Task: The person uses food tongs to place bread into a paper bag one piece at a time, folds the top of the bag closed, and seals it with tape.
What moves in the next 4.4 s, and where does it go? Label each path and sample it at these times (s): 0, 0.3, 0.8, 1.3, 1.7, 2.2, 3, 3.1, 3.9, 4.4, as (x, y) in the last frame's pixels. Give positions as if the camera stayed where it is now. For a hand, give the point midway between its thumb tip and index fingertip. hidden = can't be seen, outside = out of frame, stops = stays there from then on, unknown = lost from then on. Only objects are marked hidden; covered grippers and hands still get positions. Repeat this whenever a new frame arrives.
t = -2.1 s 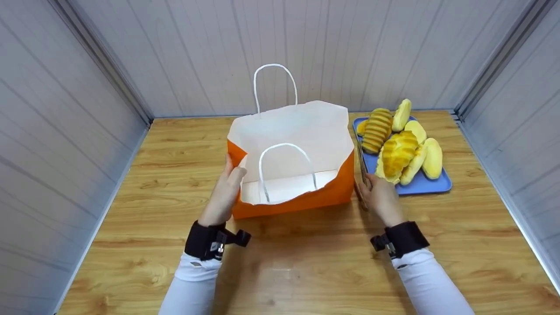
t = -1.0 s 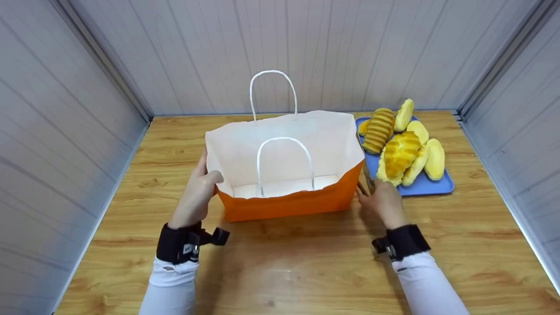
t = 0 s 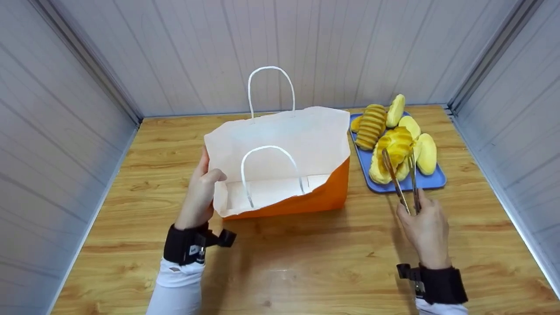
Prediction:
metal food tongs: (403, 182) (402, 183) (411, 169) (419, 186) (416, 190) (412, 184) (402, 181) (404, 183) (416, 189) (422, 191)
golden croissant: (394, 147) (394, 147) (394, 147) (394, 147) (394, 147) (394, 147) (390, 148) (391, 148) (406, 136) (406, 131)
left hand: (213, 157) (213, 164) (213, 165) (214, 167) (215, 167) (216, 168) (217, 170) (216, 169) (217, 160) (220, 156)
right hand: (406, 195) (403, 195) (411, 175) (416, 188) (413, 198) (411, 186) (402, 183) (404, 184) (414, 197) (418, 198)

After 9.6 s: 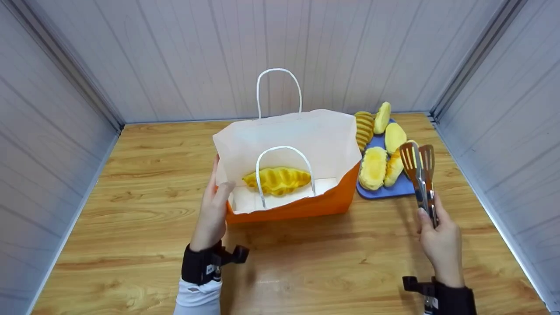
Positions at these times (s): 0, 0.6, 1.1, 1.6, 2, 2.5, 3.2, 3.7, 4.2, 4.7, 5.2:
metal food tongs: (423, 186) (416, 191) (410, 185) (406, 185) (405, 186) (409, 194) (416, 201) (423, 201) (428, 192) (423, 167) (392, 128)
orange bread roll with white stripes: (395, 168) (395, 168) (395, 168) (395, 168) (395, 168) (396, 166) (402, 169) (411, 161) (415, 148) (399, 118) (355, 98)
right hand: (425, 199) (419, 205) (411, 196) (406, 193) (402, 200) (410, 201) (415, 209) (422, 208) (425, 203) (422, 179) (409, 147)

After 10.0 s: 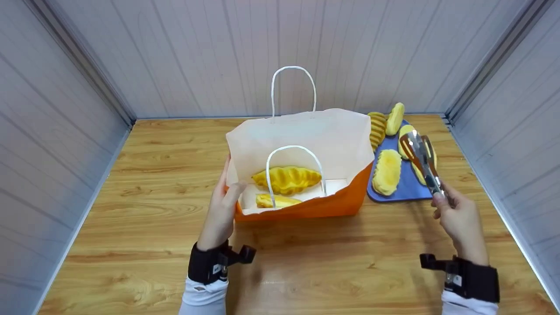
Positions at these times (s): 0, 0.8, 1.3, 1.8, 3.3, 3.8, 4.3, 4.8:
metal food tongs: (426, 166) (411, 199) (410, 213) (405, 210) (399, 204) (410, 202) (418, 198) (428, 190)
pale yellow bread with crimped edges: (387, 172) (387, 172) (387, 172) (387, 172) (387, 168) (397, 158) (408, 144) (414, 128)
right hand: (436, 185) (419, 218) (414, 220) (406, 215) (397, 213) (407, 214) (417, 208) (428, 199)

